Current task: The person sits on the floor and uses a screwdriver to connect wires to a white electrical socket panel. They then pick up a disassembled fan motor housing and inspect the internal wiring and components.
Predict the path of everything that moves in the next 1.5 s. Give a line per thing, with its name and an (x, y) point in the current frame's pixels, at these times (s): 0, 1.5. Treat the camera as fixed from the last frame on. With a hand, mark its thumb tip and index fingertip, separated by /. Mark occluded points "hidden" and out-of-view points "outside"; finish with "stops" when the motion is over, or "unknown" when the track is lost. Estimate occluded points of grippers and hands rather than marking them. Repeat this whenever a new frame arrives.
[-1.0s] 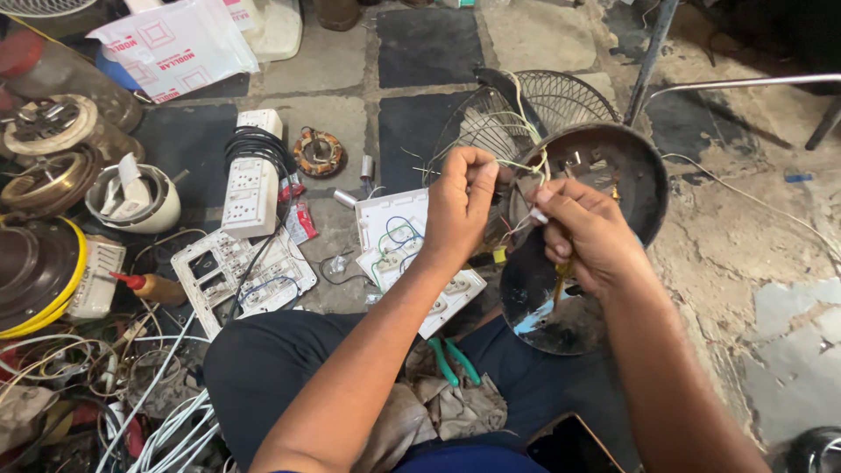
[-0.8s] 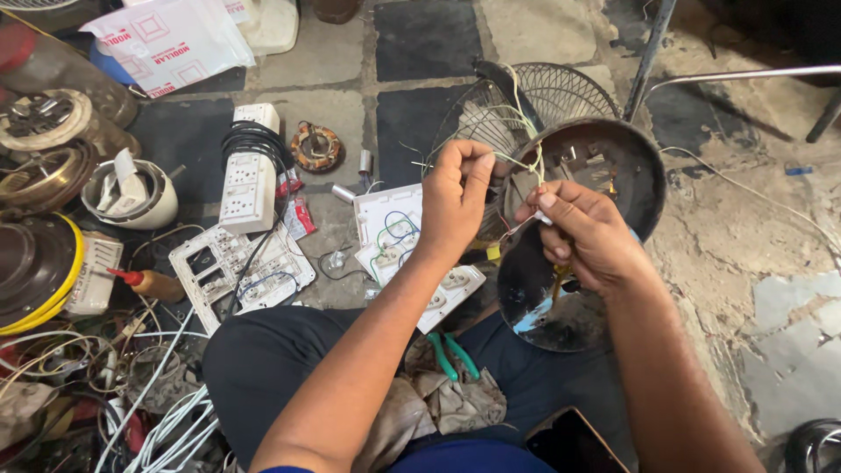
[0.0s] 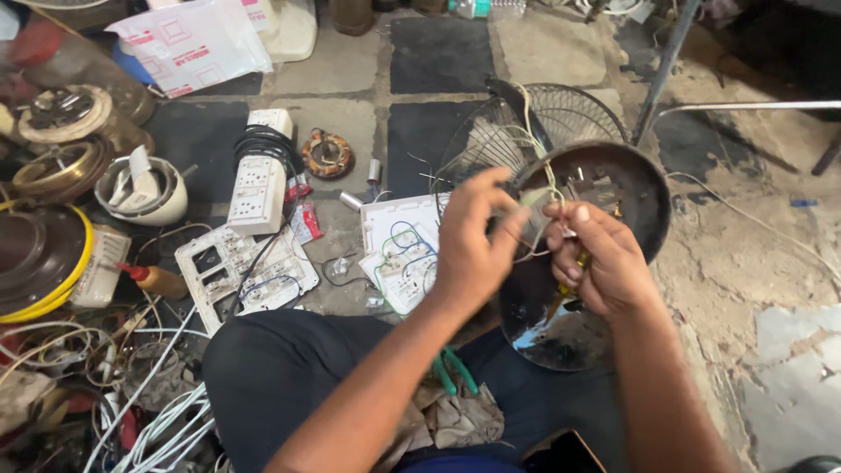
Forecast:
left hand: (524, 211)/(511, 207) (513, 251)/(507, 235)
right hand: (584, 211)/(560, 215) (577, 214)/(541, 211)

